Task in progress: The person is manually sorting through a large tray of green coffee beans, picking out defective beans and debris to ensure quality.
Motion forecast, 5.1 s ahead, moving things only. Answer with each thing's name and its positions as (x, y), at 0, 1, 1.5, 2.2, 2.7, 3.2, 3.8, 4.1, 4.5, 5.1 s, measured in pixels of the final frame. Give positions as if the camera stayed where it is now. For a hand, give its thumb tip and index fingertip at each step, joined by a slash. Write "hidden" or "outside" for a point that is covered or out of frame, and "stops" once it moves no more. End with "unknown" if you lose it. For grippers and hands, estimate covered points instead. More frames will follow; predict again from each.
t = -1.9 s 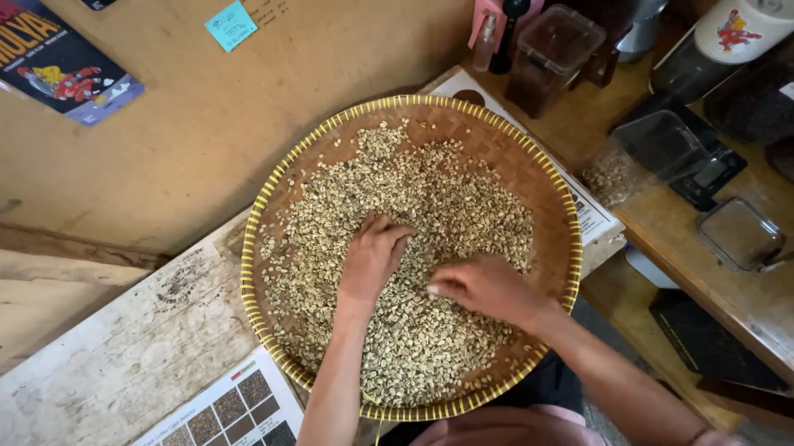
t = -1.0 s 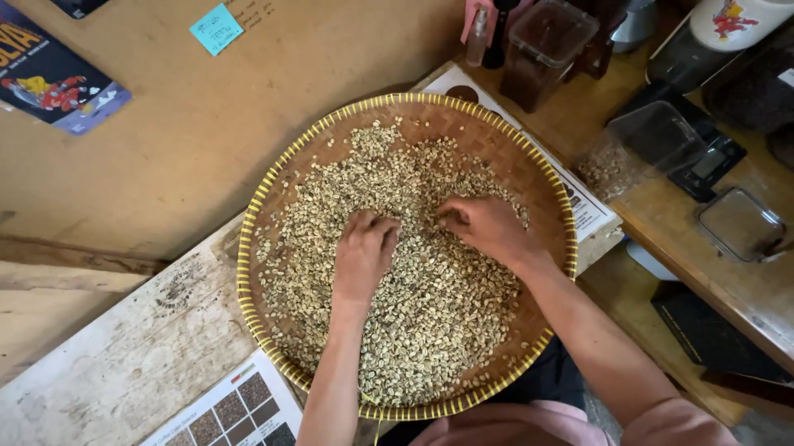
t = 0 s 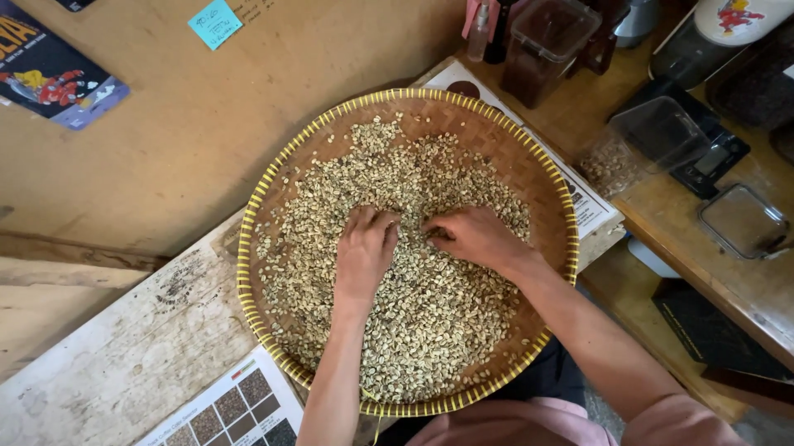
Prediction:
left hand: (393, 230)/(397, 224) (396, 230)/(400, 224) (406, 238)/(411, 235) (406, 234)/(412, 231) (408, 234)/(412, 230) (406, 234)/(412, 231) (468, 264)/(462, 225) (469, 256)/(436, 210) (387, 223)/(370, 189) (396, 228)/(386, 192)
right hand: (427, 239)/(422, 229) (443, 228)/(433, 223) (455, 213)/(448, 207) (463, 214)/(458, 209) (459, 234)/(453, 230) (458, 233)/(451, 225) (482, 183)/(482, 196) (474, 183)/(475, 202) (461, 204)/(463, 205) (456, 225)/(451, 220)

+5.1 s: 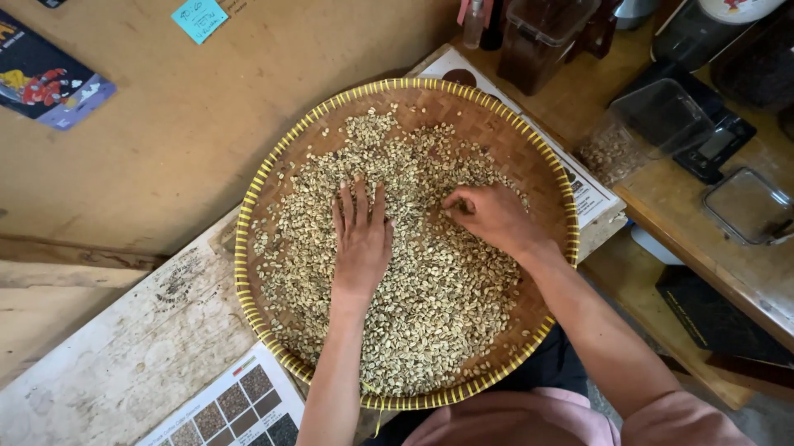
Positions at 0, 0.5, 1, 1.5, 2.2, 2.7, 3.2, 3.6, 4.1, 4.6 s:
left hand: (391, 222)/(381, 186) (390, 222)/(382, 187) (397, 223)/(383, 187) (476, 278)/(443, 204) (406, 217)/(393, 180) (410, 221)/(397, 185) (406, 231)/(404, 204) (395, 234)/(404, 206) stops
right hand: (452, 217)/(447, 213) (435, 227)/(429, 225) (456, 194)/(450, 189) (477, 183)/(458, 182) (487, 171)/(469, 162) (484, 179)/(464, 161) (465, 185)/(456, 199) (437, 258)/(434, 232) (464, 274)/(455, 259) (457, 232)/(450, 223)

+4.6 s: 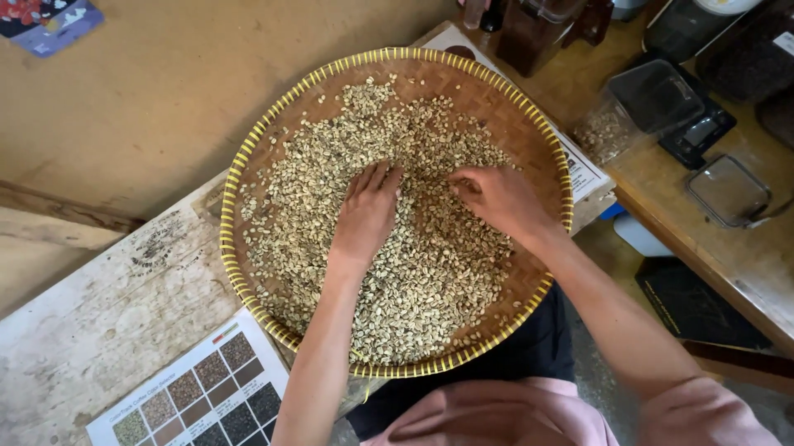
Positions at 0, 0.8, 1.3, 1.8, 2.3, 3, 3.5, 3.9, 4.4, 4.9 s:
pile of green coffee beans: (395, 219) (393, 218) (393, 214) (391, 205) (387, 210) (388, 205) (395, 206) stops
left hand: (396, 194)/(402, 172) (394, 194)/(398, 170) (396, 191)/(398, 167) (419, 186)/(403, 149) (434, 210)/(434, 199) (444, 214)/(434, 191) (388, 171)/(394, 160) (400, 184)/(401, 171) (402, 190)/(405, 174) (400, 187)/(408, 175)
right hand: (455, 195)/(447, 188) (437, 195)/(437, 190) (471, 156)/(462, 159) (485, 135)/(473, 138) (487, 135)/(476, 132) (475, 141)/(473, 153) (463, 148)/(460, 161) (463, 176)/(456, 170) (463, 171)/(460, 163) (448, 201)/(435, 199)

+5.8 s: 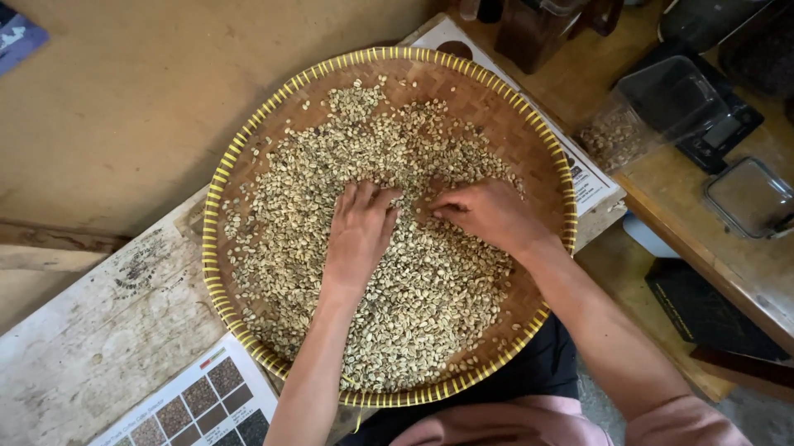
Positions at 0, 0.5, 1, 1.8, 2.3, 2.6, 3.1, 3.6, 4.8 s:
left hand: (395, 215)/(399, 199) (397, 216)/(399, 199) (434, 232)/(432, 203) (405, 208)/(418, 182) (398, 207)/(412, 196) (392, 206)/(408, 190) (390, 207)/(405, 188) (406, 213)/(420, 195) (411, 216)/(413, 204)
right hand: (434, 214)/(429, 211) (428, 218)/(421, 217) (468, 170)/(459, 176) (470, 165)/(464, 181) (448, 205)/(443, 203) (443, 211)/(437, 205) (447, 218)/(437, 213) (434, 215)/(434, 210) (466, 170)/(451, 181)

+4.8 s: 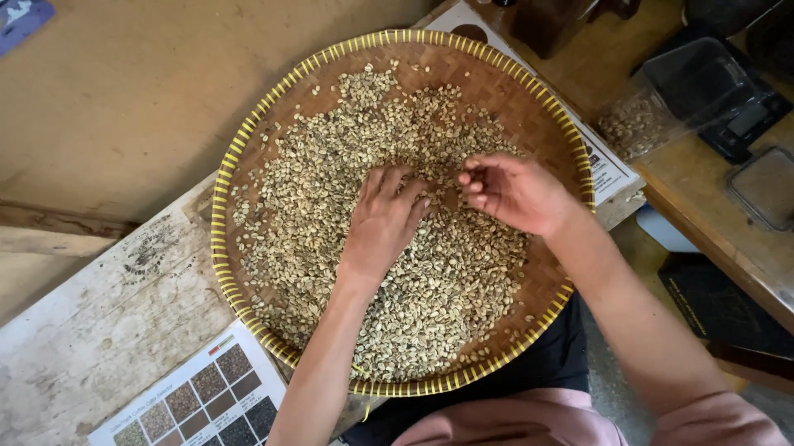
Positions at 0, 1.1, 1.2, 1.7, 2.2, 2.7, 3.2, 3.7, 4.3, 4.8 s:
pile of green coffee beans: (392, 219) (393, 226) (391, 224) (380, 232) (380, 235) (381, 234) (383, 233) stops
left hand: (424, 203)/(426, 192) (388, 170)/(347, 134) (364, 164)/(322, 137) (431, 192)/(411, 143) (339, 170)/(338, 134) (329, 171)/(307, 157) (390, 202)/(331, 144) (372, 183)/(320, 142) (394, 190)/(337, 141) (376, 185)/(332, 139)
right hand: (481, 157)/(465, 169) (432, 200)/(449, 226) (428, 208)/(444, 226) (445, 185)/(463, 217) (440, 199)/(456, 219) (384, 236)/(416, 220) (407, 160)/(435, 154) (390, 222)/(423, 208) (409, 217)/(443, 199) (425, 236)/(451, 204)

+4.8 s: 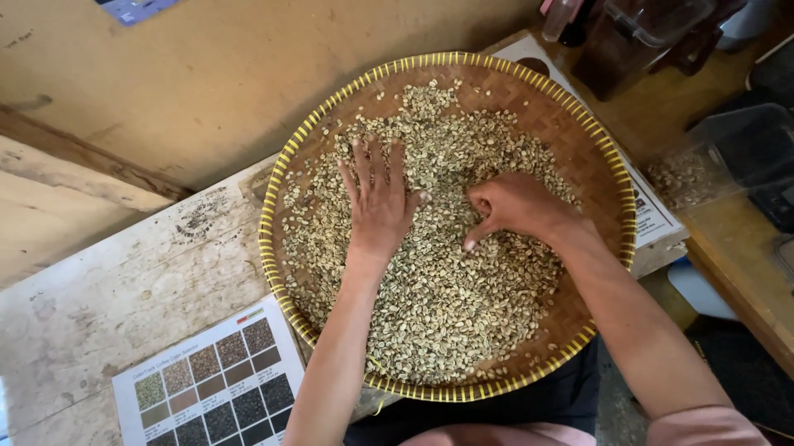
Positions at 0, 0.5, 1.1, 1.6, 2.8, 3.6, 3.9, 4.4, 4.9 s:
left hand: (427, 189)/(395, 140) (428, 199)/(427, 186) (431, 201)/(430, 189) (442, 232)/(442, 226) (446, 197)/(445, 188) (464, 234)/(452, 202) (435, 202)/(433, 196) (435, 224)/(432, 202) (413, 192)/(413, 187)
right hand: (465, 245)/(495, 219) (454, 208)/(476, 206) (457, 214)/(454, 212) (472, 183)/(455, 189) (479, 166)/(461, 168) (482, 173)/(467, 160) (487, 156)/(469, 163) (459, 203)/(474, 213) (437, 317)/(439, 265)

